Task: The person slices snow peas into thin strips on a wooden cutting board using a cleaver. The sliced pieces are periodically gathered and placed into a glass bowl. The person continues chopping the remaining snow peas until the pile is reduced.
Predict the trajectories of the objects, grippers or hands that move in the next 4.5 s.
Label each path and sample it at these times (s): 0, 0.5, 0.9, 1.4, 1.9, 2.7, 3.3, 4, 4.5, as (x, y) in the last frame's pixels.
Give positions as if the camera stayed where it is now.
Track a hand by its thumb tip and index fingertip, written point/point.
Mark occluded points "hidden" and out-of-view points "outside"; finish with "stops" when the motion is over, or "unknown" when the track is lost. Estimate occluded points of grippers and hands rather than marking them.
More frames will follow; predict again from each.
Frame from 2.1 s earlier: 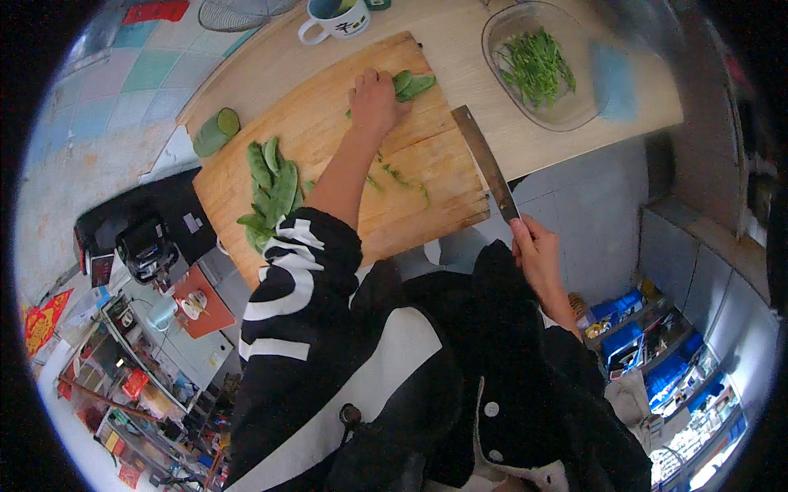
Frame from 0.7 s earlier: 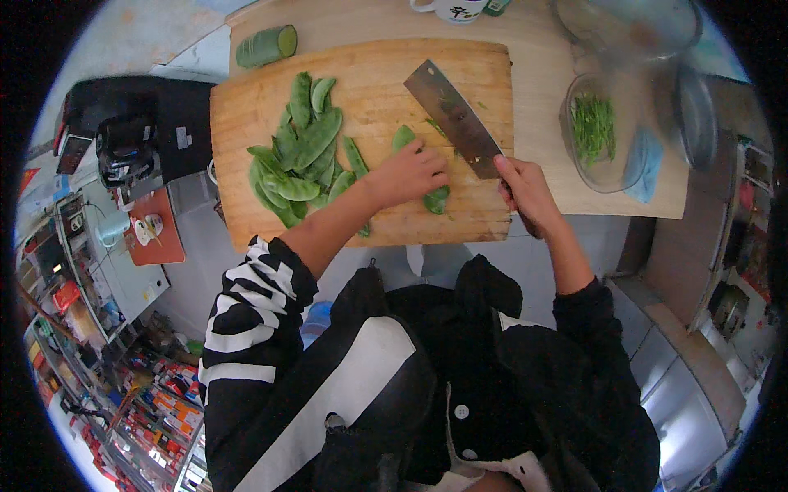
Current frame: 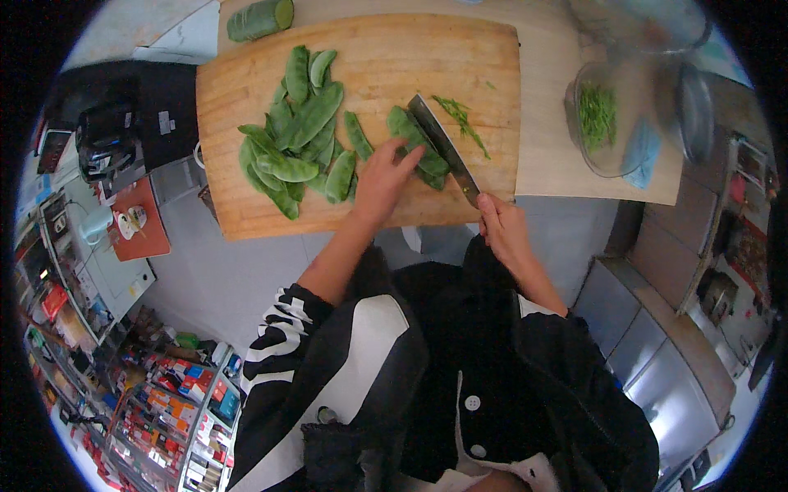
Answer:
left hand: (404, 170)/(416, 145) (403, 160)/(419, 147) (409, 148)/(423, 141) (384, 162)/(398, 152) (403, 145)/(413, 139) (384, 156)/(406, 142) (383, 150)/(396, 142) (398, 144)/(425, 133) (368, 168)/(383, 143)

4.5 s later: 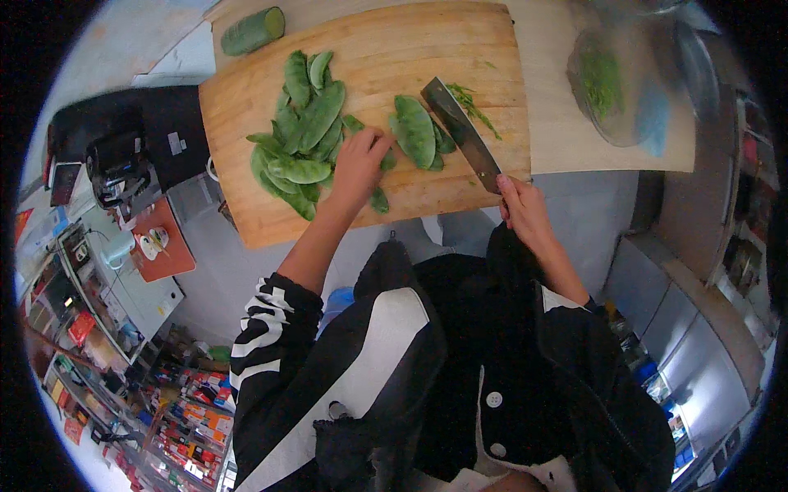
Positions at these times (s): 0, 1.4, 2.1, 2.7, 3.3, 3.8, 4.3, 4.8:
steel cleaver with wooden handle: (463, 134) (461, 133) (459, 132) (460, 132) (463, 131) (472, 79) (478, 93) (469, 134)
small bunch of snow pea pods: (419, 133) (420, 125) (420, 128) (405, 129) (413, 129) (448, 111) (456, 113) (428, 126)
left hand: (381, 162)/(392, 135) (381, 117)/(373, 105) (403, 100)/(385, 102) (373, 116)/(371, 109) (391, 152)/(406, 134) (440, 106)/(444, 99) (454, 104)/(457, 97) (424, 146)/(438, 127)
right hand: (500, 175)/(495, 194) (499, 173)/(493, 191) (498, 174)/(493, 193) (499, 173)/(493, 191) (502, 176)/(498, 195) (459, 113)/(460, 109) (459, 117)/(468, 126) (507, 177)/(505, 188)

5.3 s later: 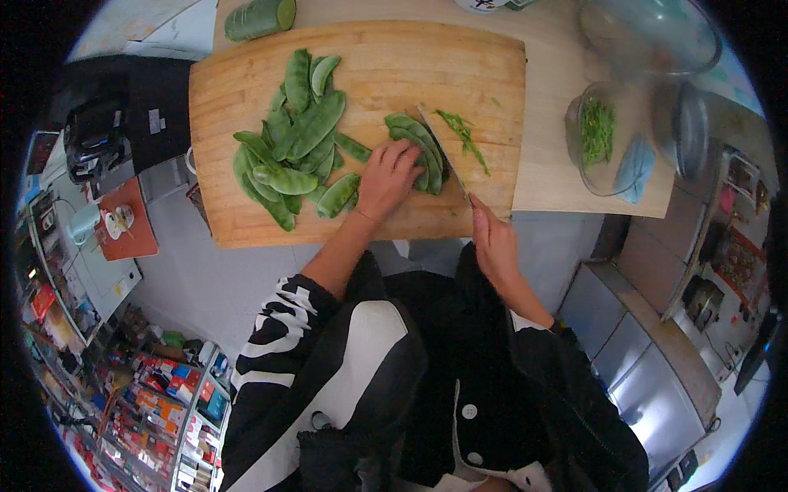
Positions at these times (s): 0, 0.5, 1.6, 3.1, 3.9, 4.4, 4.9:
steel cleaver with wooden handle: (445, 153) (431, 161) (428, 147) (434, 147) (432, 112) (424, 131) (417, 134)
right hand: (477, 211)/(471, 199) (470, 223)/(477, 196) (472, 195)/(474, 177) (478, 193)/(485, 178) (470, 162)/(468, 157) (471, 167)/(471, 164) (464, 172)/(466, 162)

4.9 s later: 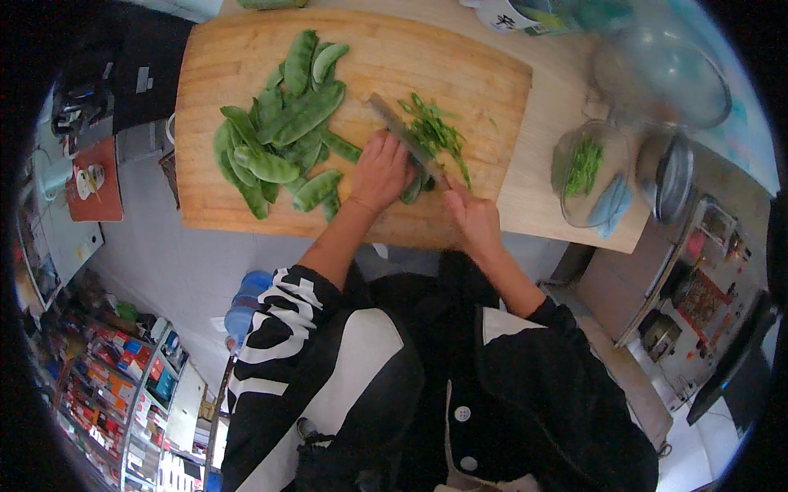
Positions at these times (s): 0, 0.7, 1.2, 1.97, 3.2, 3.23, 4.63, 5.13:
steel cleaver with wooden handle: (408, 139) (435, 166) (436, 157) (420, 169) (416, 161) (407, 152) (441, 142) (431, 148)
heap of thin snow pea strips: (436, 130) (436, 130) (441, 127) (443, 131) stops
left hand: (404, 162)/(406, 145) (403, 160)/(406, 143) (401, 157)/(405, 144) (395, 165)/(402, 149) (399, 171)/(403, 157) (398, 170)/(403, 156) (400, 178)/(405, 160) (399, 178)/(402, 160)
right hand: (449, 185)/(451, 175) (472, 220)/(468, 216) (472, 215)/(466, 213) (458, 225)/(457, 217) (456, 216)/(457, 210) (448, 208)/(452, 203) (456, 205)/(454, 193) (456, 206)/(452, 207)

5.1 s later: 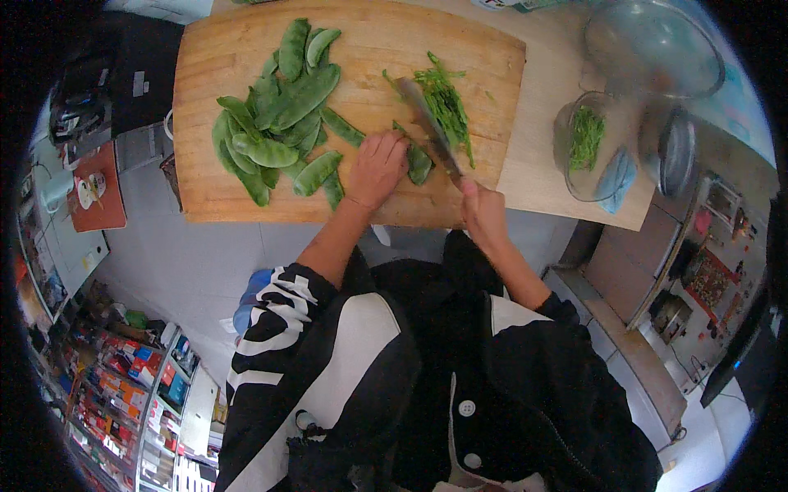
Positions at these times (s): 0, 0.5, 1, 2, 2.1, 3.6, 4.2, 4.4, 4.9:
steel cleaver with wooden handle: (430, 128) (419, 127) (427, 171) (459, 170) (468, 166) (417, 174) (413, 136) (418, 172) (413, 169)
left hand: (400, 161)/(402, 141) (399, 162)/(404, 145) (399, 174)/(411, 161) (428, 181)/(431, 168) (424, 167)/(427, 154) (390, 179)/(402, 164) stops
right hand: (459, 183)/(455, 186) (456, 181)/(451, 194) (461, 221)/(457, 217) (488, 224)/(479, 238) (493, 226)/(482, 228) (446, 227)/(452, 219) (443, 195)/(440, 199) (450, 225)/(454, 228) (447, 219)/(448, 227)

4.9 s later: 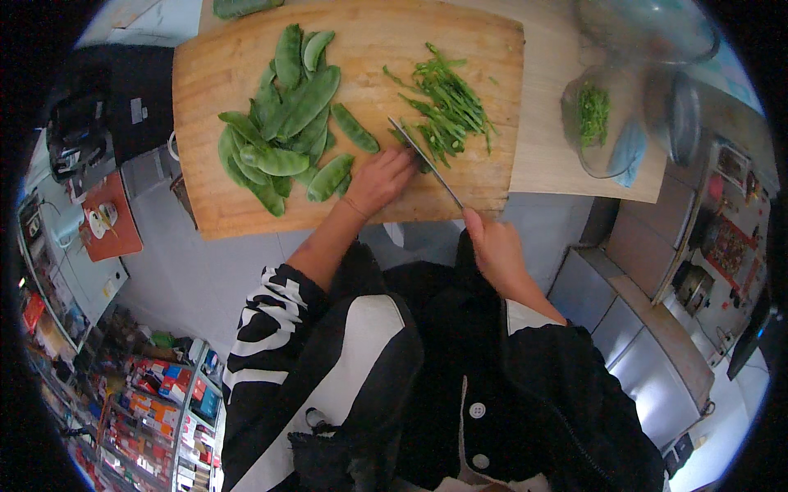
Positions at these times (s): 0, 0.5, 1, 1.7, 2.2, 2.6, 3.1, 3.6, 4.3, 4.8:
steel cleaver with wooden handle: (426, 162) (439, 145) (409, 145) (475, 128) (529, 133) (496, 132) (448, 113) (583, 125) (648, 151) (665, 173)
heap of thin snow pea strips: (449, 105) (455, 102) (448, 108) (448, 108) (448, 108) (447, 116) (437, 91) (581, 98) (593, 111) (593, 111)
left hand: (402, 176)/(412, 162) (403, 174)/(413, 161) (403, 174)/(412, 160) (399, 65)/(454, 84) (430, 103)/(431, 85) (436, 98)/(438, 73) (466, 115)/(457, 79) (598, 141)/(608, 108) (622, 165)/(633, 147) (602, 167)/(610, 135)
right hand: (465, 209)/(467, 217) (476, 194)/(468, 209) (451, 197)/(453, 201) (518, 169)/(507, 205) (536, 172)/(529, 195) (502, 174)/(498, 200) (443, 169)/(439, 197) (558, 179)/(537, 201) (635, 179)/(614, 184) (644, 199)/(628, 200)

